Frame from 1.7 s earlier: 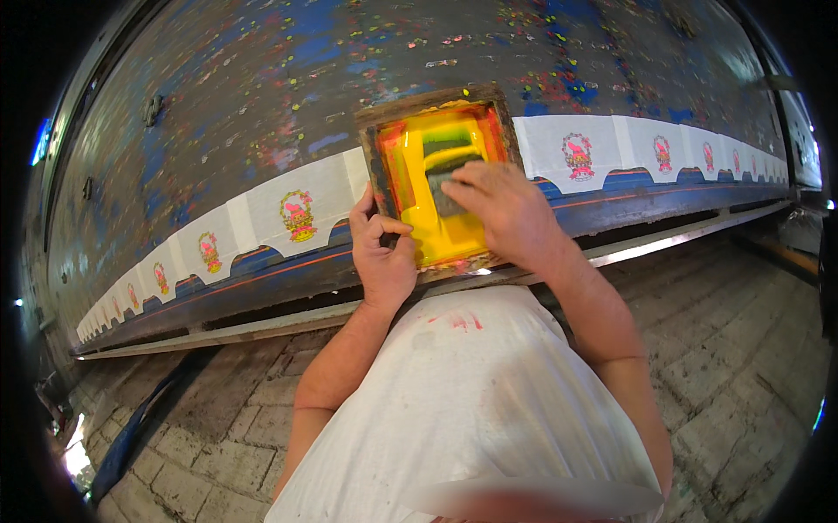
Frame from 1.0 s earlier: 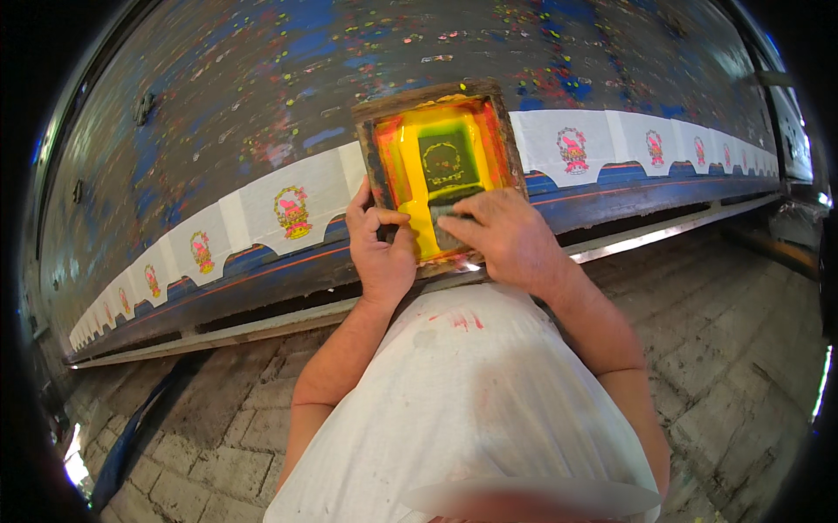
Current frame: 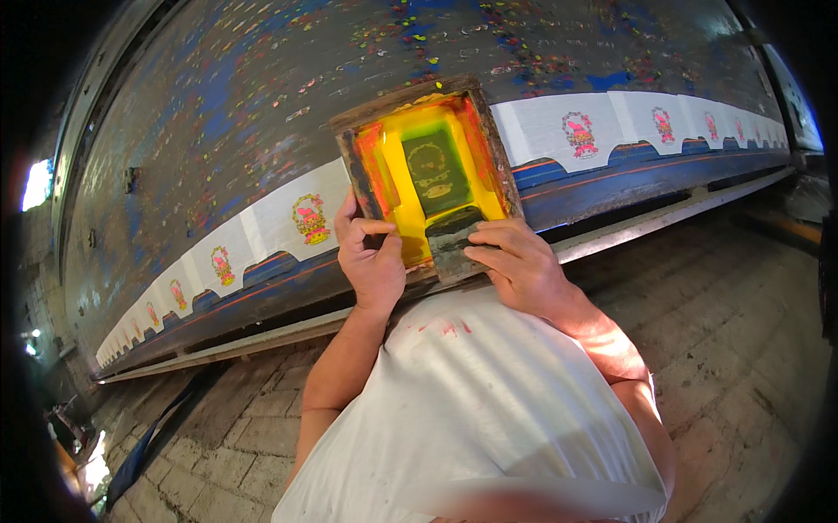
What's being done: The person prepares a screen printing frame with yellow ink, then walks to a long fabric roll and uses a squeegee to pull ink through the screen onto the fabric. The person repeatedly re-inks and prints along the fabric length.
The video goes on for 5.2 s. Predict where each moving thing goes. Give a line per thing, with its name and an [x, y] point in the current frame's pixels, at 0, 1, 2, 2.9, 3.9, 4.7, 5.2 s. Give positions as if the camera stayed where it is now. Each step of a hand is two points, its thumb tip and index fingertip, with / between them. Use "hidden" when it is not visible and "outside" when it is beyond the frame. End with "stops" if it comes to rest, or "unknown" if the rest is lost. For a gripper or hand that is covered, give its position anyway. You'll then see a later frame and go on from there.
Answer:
wooden screen printing frame with yellow ink: [429, 180] [441, 177] [443, 176] [498, 153] [566, 145] stops
small dark gray squeegee: [458, 245] [478, 246] [452, 189] [526, 224] [607, 196] [587, 123] [593, 152]
left hand: [391, 230]/[389, 229] [401, 232]/[398, 229] [410, 226]/[411, 222] [457, 206]/[459, 204] [531, 189]/[537, 181] [537, 185]/[546, 182] [539, 186]/[547, 182]
right hand: [485, 265]/[468, 250] [501, 262]/[475, 244] [477, 207]/[444, 191] [571, 222]/[573, 193] [619, 225]/[607, 205] [603, 135]/[584, 117] [605, 172]/[588, 152]

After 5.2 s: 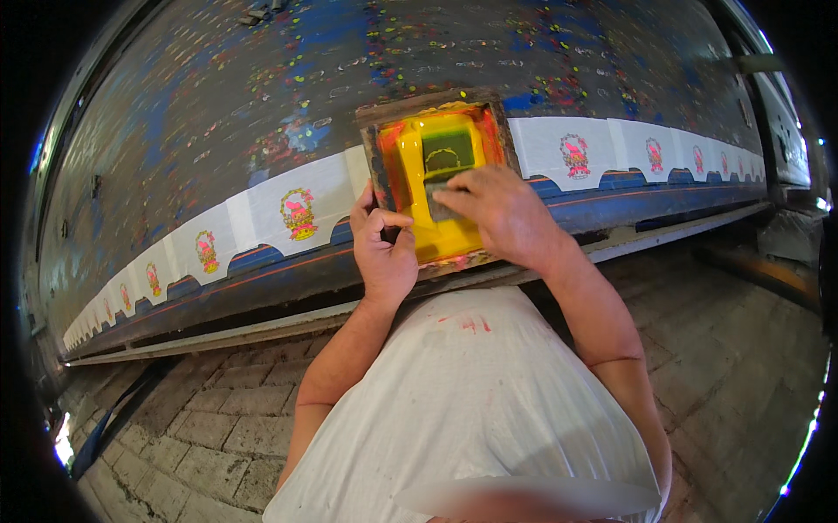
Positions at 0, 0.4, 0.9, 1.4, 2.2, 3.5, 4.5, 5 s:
wooden screen printing frame with yellow ink: [443, 182] [444, 182] [499, 161] [577, 162] [560, 162] [566, 164] [651, 158] [637, 159]
small dark gray squeegee: [453, 195] [465, 249] [516, 234] [590, 222] [597, 216] [591, 211] [659, 207] [673, 207]
left hand: [404, 227]/[406, 225] [401, 226]/[402, 221] [441, 210]/[438, 203] [526, 202]/[530, 191] [522, 204]/[531, 196] [529, 204]/[538, 194] [612, 188]/[622, 178] [615, 189]/[624, 182]
right hand: [469, 216]/[444, 195] [479, 281]/[459, 257] [567, 243]/[564, 211] [632, 229]/[629, 205] [606, 234]/[592, 215] [598, 234]/[585, 214] [686, 214]/[684, 193] [683, 229]/[685, 211]

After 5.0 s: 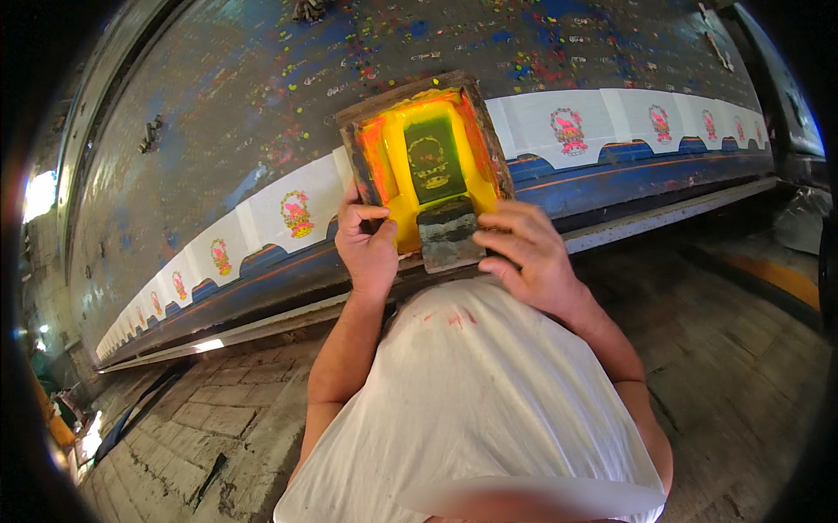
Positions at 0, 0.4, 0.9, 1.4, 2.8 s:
wooden screen printing frame with yellow ink: [427, 170] [428, 170] [430, 169] [434, 171] [516, 143]
small dark gray squeegee: [450, 235] [446, 230] [452, 230] [420, 125] [543, 210]
left hand: [390, 221]/[385, 214] [391, 223]/[390, 218] [394, 223]/[393, 221] [397, 219]/[398, 214] [471, 191]/[476, 185]
right hand: [487, 263]/[481, 235] [461, 263]/[444, 239] [471, 255]/[449, 232] [444, 130]/[412, 110] [584, 218]/[585, 187]

